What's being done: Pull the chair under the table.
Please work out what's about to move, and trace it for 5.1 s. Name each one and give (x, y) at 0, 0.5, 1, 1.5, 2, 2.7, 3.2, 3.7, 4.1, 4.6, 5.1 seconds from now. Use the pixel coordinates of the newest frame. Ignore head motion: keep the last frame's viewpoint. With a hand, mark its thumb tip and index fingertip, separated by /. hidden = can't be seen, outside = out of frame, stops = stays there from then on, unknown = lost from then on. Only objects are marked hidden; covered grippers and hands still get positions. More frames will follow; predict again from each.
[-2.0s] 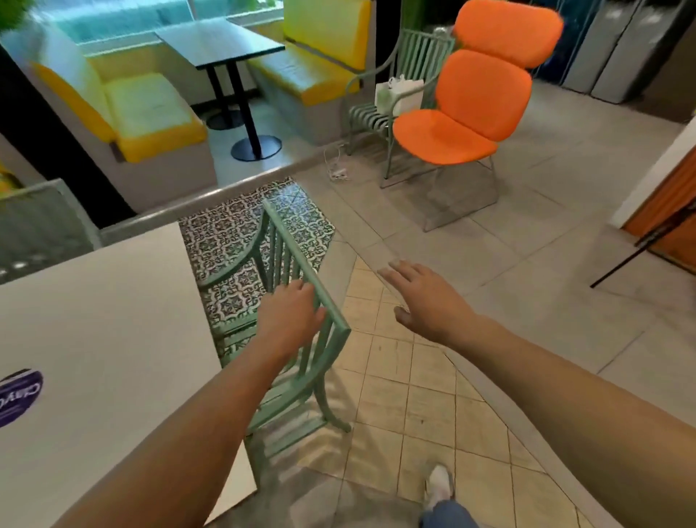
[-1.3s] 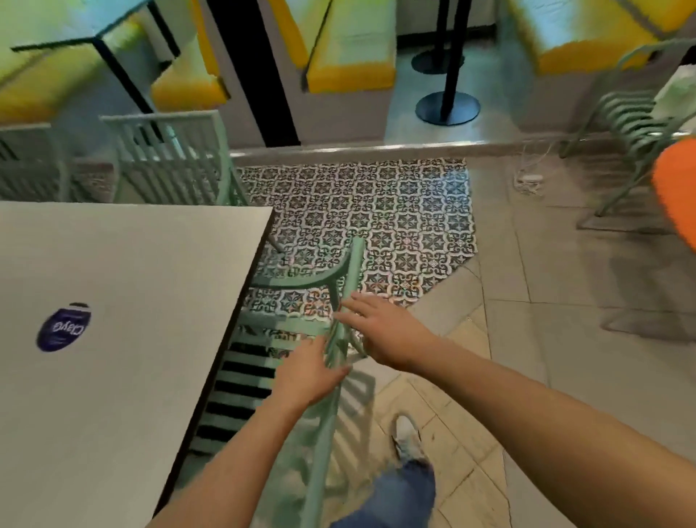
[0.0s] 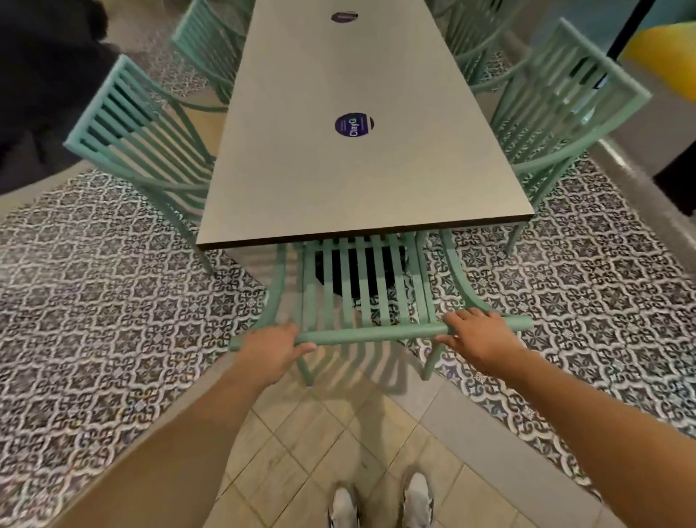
mint green slatted armchair: (364, 299) (371, 314) (375, 338) (376, 357) (376, 359) (378, 364) (379, 370) (378, 372) (374, 371) (277, 317) (277, 317)
left hand: (315, 341)/(293, 342) (326, 374)/(307, 372) (329, 410)/(309, 402) (331, 441)/(311, 431) (242, 425)/(230, 440) (255, 447)/(258, 448) (251, 457)/(252, 460) (252, 464)/(254, 464) (243, 450)/(233, 451) (58, 385)/(59, 371) outside
right hand: (436, 333)/(444, 329) (454, 363)/(463, 356) (475, 402)/(472, 383) (491, 440)/(479, 407) (558, 394)/(593, 403) (551, 409)/(544, 419) (554, 422)/(549, 433) (556, 426)/(550, 439) (529, 393)/(568, 379) (147, 347)/(158, 308) outside/(23, 220)

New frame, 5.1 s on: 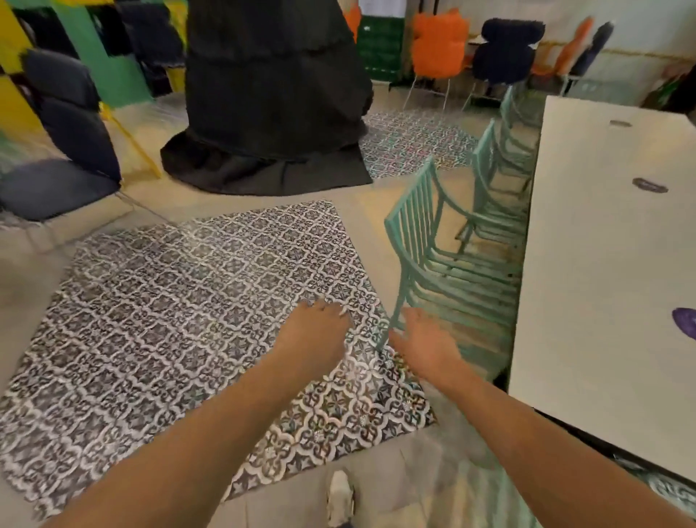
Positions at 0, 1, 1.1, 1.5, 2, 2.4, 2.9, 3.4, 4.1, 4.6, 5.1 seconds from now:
mint green slatted armchair: (448, 272) (448, 272) (445, 250) (448, 250) (442, 254) (439, 254) (433, 271) (437, 287) (435, 290) (454, 297) (467, 302)
left hand: (345, 336)/(349, 310) (384, 161)/(396, 160) (396, 162)/(409, 161) (418, 173)/(431, 173) (425, 178)/(426, 186) (422, 181)/(423, 189) (411, 196)/(411, 203) (409, 208)/(412, 214) (424, 195)/(421, 198) (443, 196)/(440, 206) (462, 200)/(458, 207)
right hand: (389, 332)/(402, 311) (396, 193)/(414, 191) (401, 189)/(421, 188) (407, 189)/(426, 188) (408, 187)/(409, 202) (404, 189)/(405, 202) (390, 203)/(391, 218) (389, 225)/(391, 235) (377, 274)/(374, 272) (398, 279)/(398, 276) (424, 289)/(423, 294)

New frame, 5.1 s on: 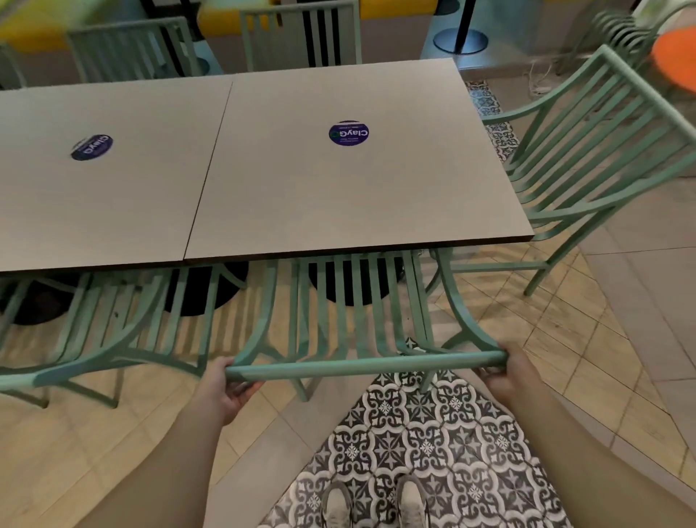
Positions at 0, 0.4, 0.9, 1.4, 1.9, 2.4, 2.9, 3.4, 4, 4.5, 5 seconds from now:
mint green slatted armchair: (357, 321) (358, 317) (360, 317) (361, 316) (361, 316) (361, 316) (341, 73) stops
left hand: (239, 357)/(249, 364) (242, 349)/(251, 357) (245, 351)/(253, 358) (246, 351)/(250, 358) (245, 351)/(250, 358) (238, 351)/(234, 360) (306, 345)/(299, 322) (599, 274)/(588, 250) outside outside (649, 79)/(630, 78)
right hand: (493, 342)/(483, 345) (491, 336)/(487, 340) (496, 333)/(491, 338) (498, 334)/(496, 338) (498, 333)/(496, 337) (524, 333)/(502, 342) (499, 378)/(527, 348) outside outside outside (683, 56)/(667, 32)

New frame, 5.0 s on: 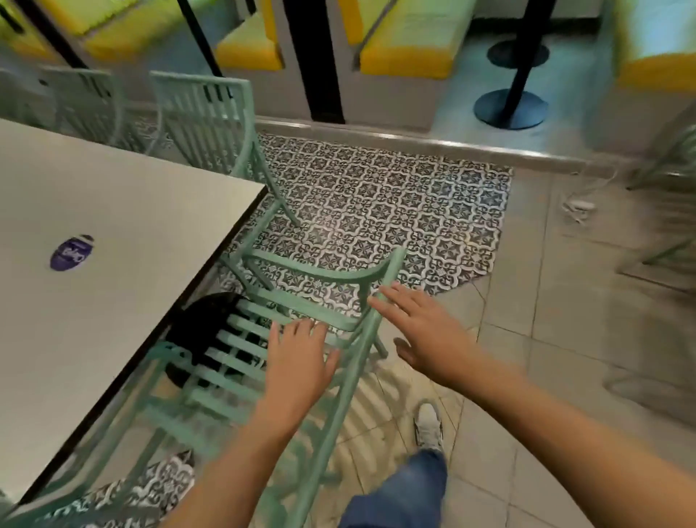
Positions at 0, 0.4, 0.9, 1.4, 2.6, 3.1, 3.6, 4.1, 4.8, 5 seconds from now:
mint green slatted armchair: (212, 136) (212, 136) (212, 136) (212, 136) (191, 127) (201, 146) (204, 151) (218, 159) (222, 169) (222, 170)
left hand: (338, 355)/(321, 337) (355, 250)/(334, 242) (384, 125)/(362, 126) (317, 47)/(300, 51) (213, 57)/(205, 68) (216, 73)/(210, 83) (220, 82)/(225, 91) (236, 83)/(240, 90) (257, 89)/(258, 92) (254, 90)/(253, 89)
right hand: (399, 344)/(371, 297) (403, 238)/(378, 203) (427, 99)/(407, 73) (354, 28)/(337, 9) (200, 29)/(179, 28) (181, 68)/(164, 74) (178, 65)/(174, 87) (193, 72)/(193, 92) (173, 94)/(177, 100) (175, 96)/(176, 97)

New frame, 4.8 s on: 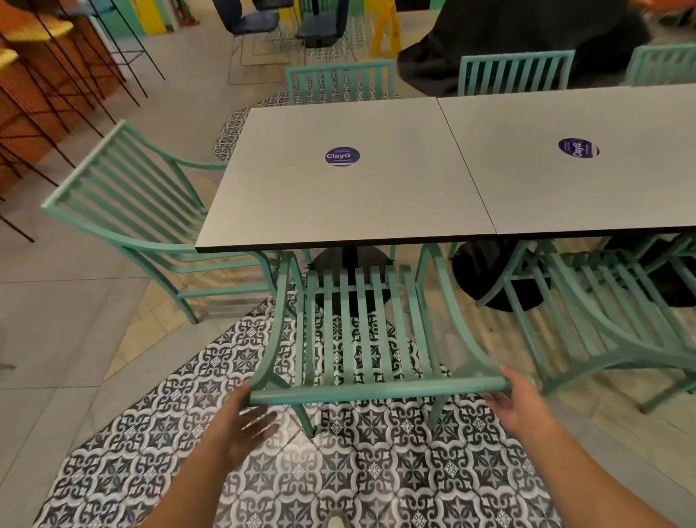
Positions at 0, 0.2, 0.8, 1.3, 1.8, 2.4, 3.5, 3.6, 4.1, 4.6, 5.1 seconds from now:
mint green slatted armchair: (361, 340) (360, 338) (356, 317) (353, 307) (354, 306) (351, 308) (342, 304) stops
mint green slatted armchair: (609, 316) (609, 316) (609, 316) (609, 316) (609, 316) (609, 316) (609, 316) (609, 316) (609, 316) (609, 316) outside
left hand: (255, 386)/(268, 401) (259, 381)/(267, 386) (253, 342)/(263, 346) (250, 316)/(260, 318) (250, 317)/(259, 319) (246, 318)/(256, 321) (315, 338)/(322, 358) (365, 332)/(364, 353) (683, 321)/(647, 344) outside outside
right hand: (496, 369)/(494, 375) (490, 368)/(490, 372) (470, 330)/(468, 334) (455, 302)/(454, 304) (454, 303)/(453, 305) (451, 307)/(451, 308) (547, 382)/(534, 396) (606, 406)/(586, 416) outside outside outside

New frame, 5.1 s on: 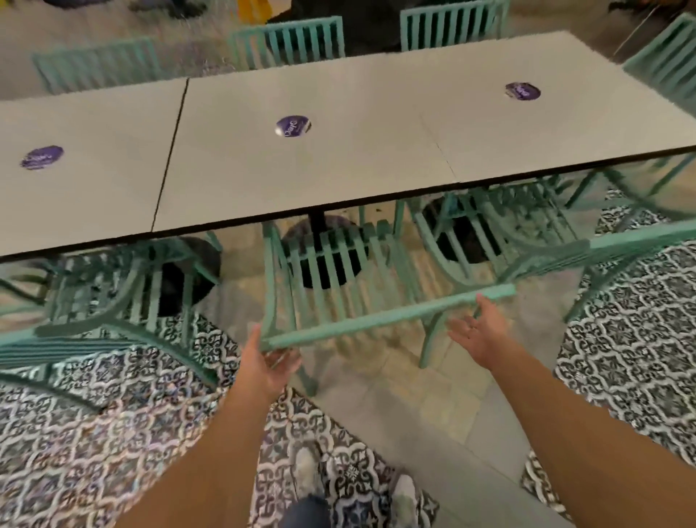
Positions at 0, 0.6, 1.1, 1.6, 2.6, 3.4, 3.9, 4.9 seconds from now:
mint green slatted armchair: (353, 288) (353, 294) (324, 304) (316, 303) (312, 267) (312, 259) (313, 259) (394, 264)
left hand: (264, 323)/(282, 335) (287, 325)/(293, 332) (237, 349)/(240, 352) (199, 352)/(207, 357) (216, 294)/(223, 301) (226, 293)/(229, 297) (224, 293)/(232, 299) (554, 276)/(538, 258)
right hand: (474, 295)/(472, 304) (475, 286)/(474, 289) (430, 303)/(428, 307) (424, 303)/(427, 308) (419, 264)/(421, 267) (422, 260)/(427, 263) (426, 258)/(428, 262) (667, 310)/(695, 286)

